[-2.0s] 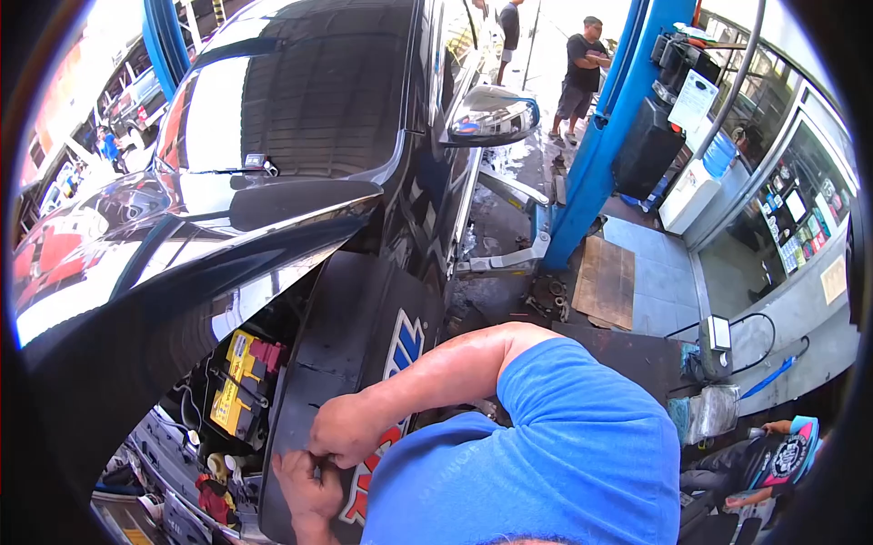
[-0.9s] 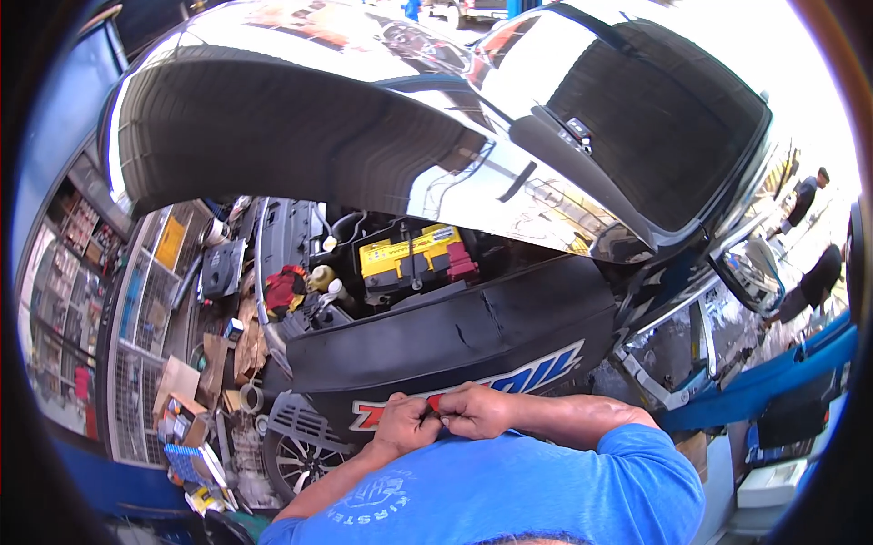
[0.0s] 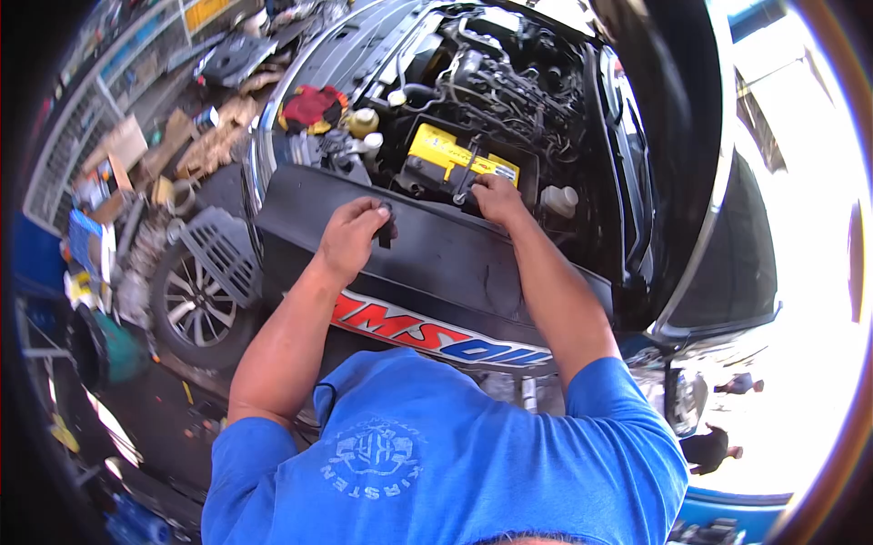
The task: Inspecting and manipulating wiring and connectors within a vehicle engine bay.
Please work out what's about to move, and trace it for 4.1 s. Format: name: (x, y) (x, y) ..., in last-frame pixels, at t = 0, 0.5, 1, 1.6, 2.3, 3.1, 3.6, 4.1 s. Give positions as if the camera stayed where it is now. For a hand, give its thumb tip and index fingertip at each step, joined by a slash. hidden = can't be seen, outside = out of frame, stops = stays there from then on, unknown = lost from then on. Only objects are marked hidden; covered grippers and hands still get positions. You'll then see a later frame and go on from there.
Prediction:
black plastic connector: (386, 229) (345, 209) (366, 166) (470, 121) (546, 123) (564, 126) hidden hidden
left hand: (381, 212)/(389, 220) (341, 211)/(347, 211) (366, 167)/(369, 167) (464, 124)/(468, 124) (543, 121)/(544, 119) (541, 112)/(543, 113) stops
right hand: (477, 188)/(476, 183) (450, 171)/(453, 173) (445, 178)/(461, 177) (472, 137)/(475, 135) (548, 125)/(548, 128) (557, 126)/(562, 126) (553, 122)/(562, 113) (553, 123)/(563, 111)

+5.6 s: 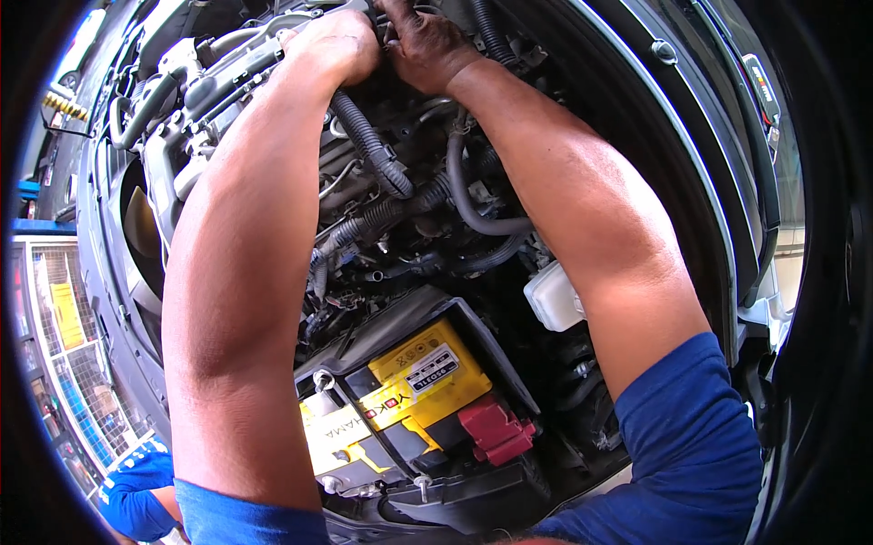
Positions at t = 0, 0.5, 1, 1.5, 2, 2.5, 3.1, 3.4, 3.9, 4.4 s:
left hand: (355, 48)/(349, 42) (365, 53)/(368, 38) (364, 42)/(354, 35) (371, 48)/(354, 42) (384, 47)/(372, 37) (364, 46)/(362, 34) (360, 29)/(358, 21) (351, 21)/(358, 18) (325, 24)/(331, 23) (327, 40)/(328, 29)
right hand: (390, 37)/outside (393, 41)/outside (394, 44)/(384, 1) (394, 43)/outside (399, 39)/outside (398, 12)/(393, 1) (408, 38)/(401, 29) (414, 36)/(407, 30) (413, 20)/(417, 18) (403, 34)/(401, 31)

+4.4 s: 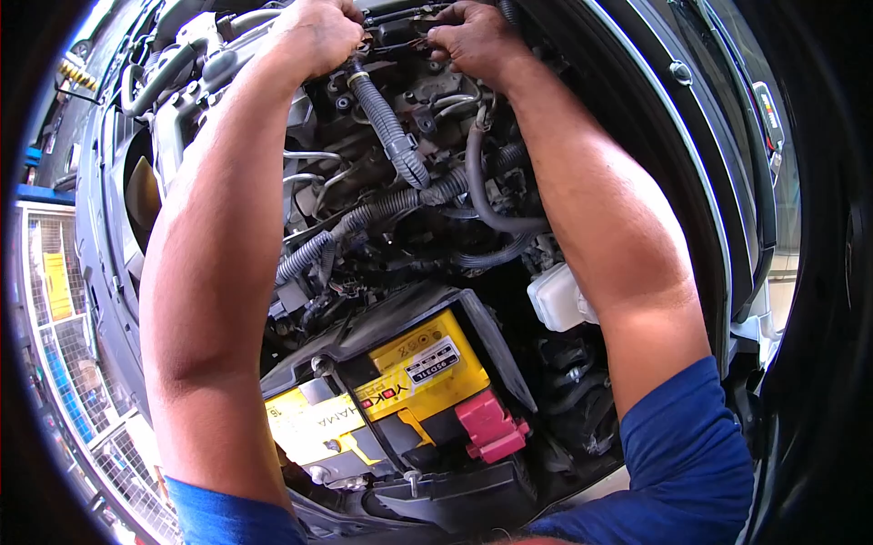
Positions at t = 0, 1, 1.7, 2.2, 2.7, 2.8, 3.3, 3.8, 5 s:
left hand: (355, 26)/(356, 16) (330, 14)/(338, 6) (244, 104)/(236, 107) (249, 95)/(237, 97) (295, 53)/(291, 53) (332, 36)/(325, 33) (362, 41)/(362, 36) (373, 38)/(381, 25) (380, 36)/(385, 25)
right hand: (429, 30)/(428, 26) (385, 7)/(377, 9) (436, 43)/(430, 34) (423, 54)/(424, 40) (421, 50)/(423, 40) (422, 51)/(424, 41) (407, 56)/(413, 45) (401, 46)/(420, 38) (389, 53)/(402, 40)

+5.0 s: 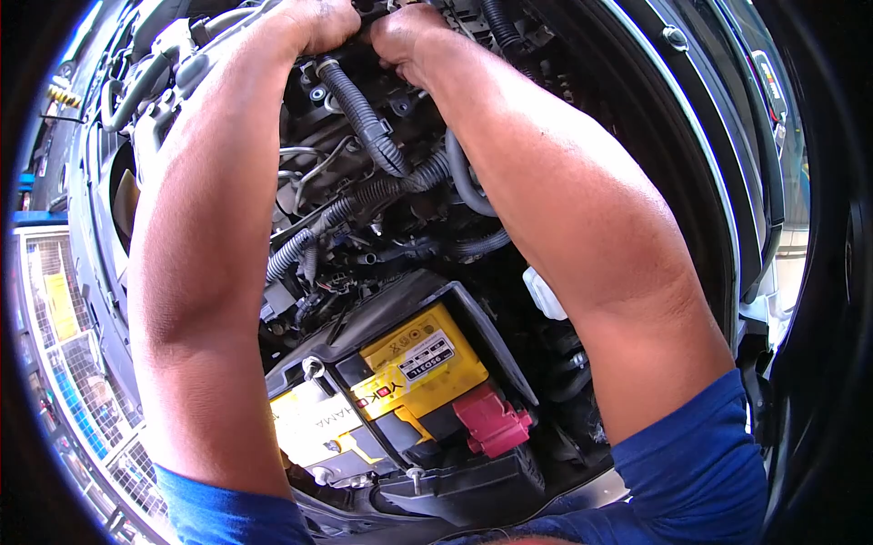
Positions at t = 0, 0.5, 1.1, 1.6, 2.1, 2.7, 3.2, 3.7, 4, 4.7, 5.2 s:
left hand: (351, 22)/(356, 10) (349, 16)/(357, 6) (346, 18)/(356, 6) (347, 23)/(355, 14) (340, 25)/(334, 23) (360, 24)/(364, 17) (357, 30)/(357, 24) (386, 19)/(371, 23) (388, 21)/(374, 24) (360, 26)/(343, 24) (353, 36)/(346, 32)
right hand: (365, 39)/(378, 25) (381, 23)/(394, 21) (380, 34)/(392, 34) (394, 27)/(388, 36) (396, 28)/(400, 25) (370, 2)/(386, 16) (375, 12)/(388, 17) (386, 31)/(383, 21) (388, 25)/(391, 20) (406, 40)/(394, 25) (409, 38)/(396, 27)

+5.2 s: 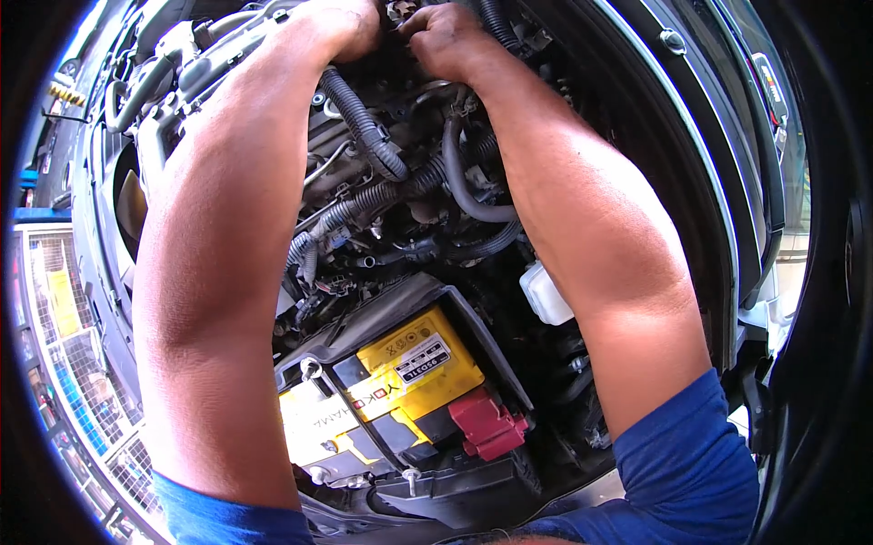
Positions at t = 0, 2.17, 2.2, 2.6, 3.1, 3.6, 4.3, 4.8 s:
left hand: (354, 40)/(346, 37) (214, 44)/(220, 32) (207, 53)/(212, 39) (174, 100)/(174, 92) (151, 154)/(147, 145) (158, 131)/(158, 129) stops
right hand: (409, 42)/(397, 31) (399, 22)/(400, 16) (399, 22)/(399, 14) (402, 26)/(402, 17) (403, 28)/(404, 19) (399, 27)/(400, 20) stops

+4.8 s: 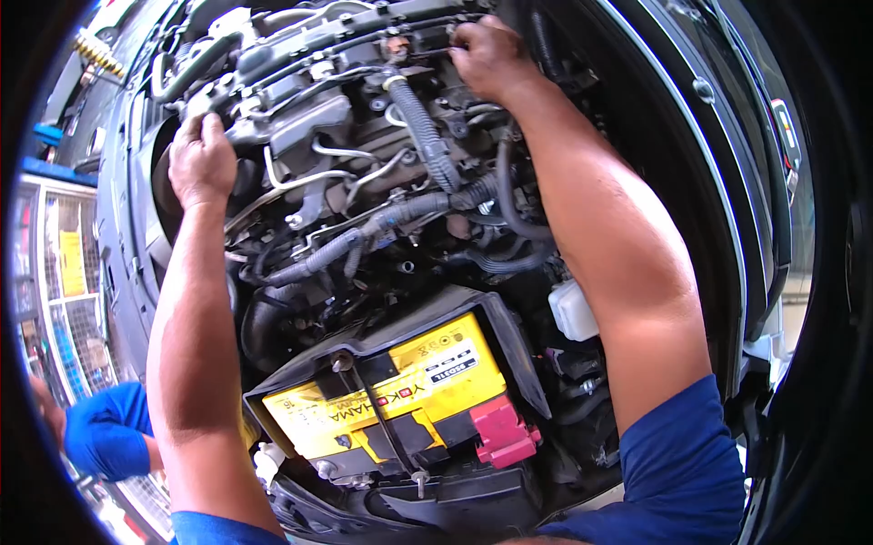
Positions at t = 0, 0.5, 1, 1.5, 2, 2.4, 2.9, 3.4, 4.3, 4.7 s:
left hand: (211, 114)/(209, 112) (218, 116)/(217, 115) (216, 115)/(216, 113) (223, 95)/(215, 91) unknown
right hand: (453, 48)/(455, 39) (450, 43)/(428, 31) (441, 63)/(410, 59) (421, 76)/(412, 68) (442, 61)/(429, 47) (512, 72)/(497, 55) (484, 103)/(476, 79) (432, 31)/(420, 26) (467, 93)/(430, 83) (445, 102)/(428, 87)

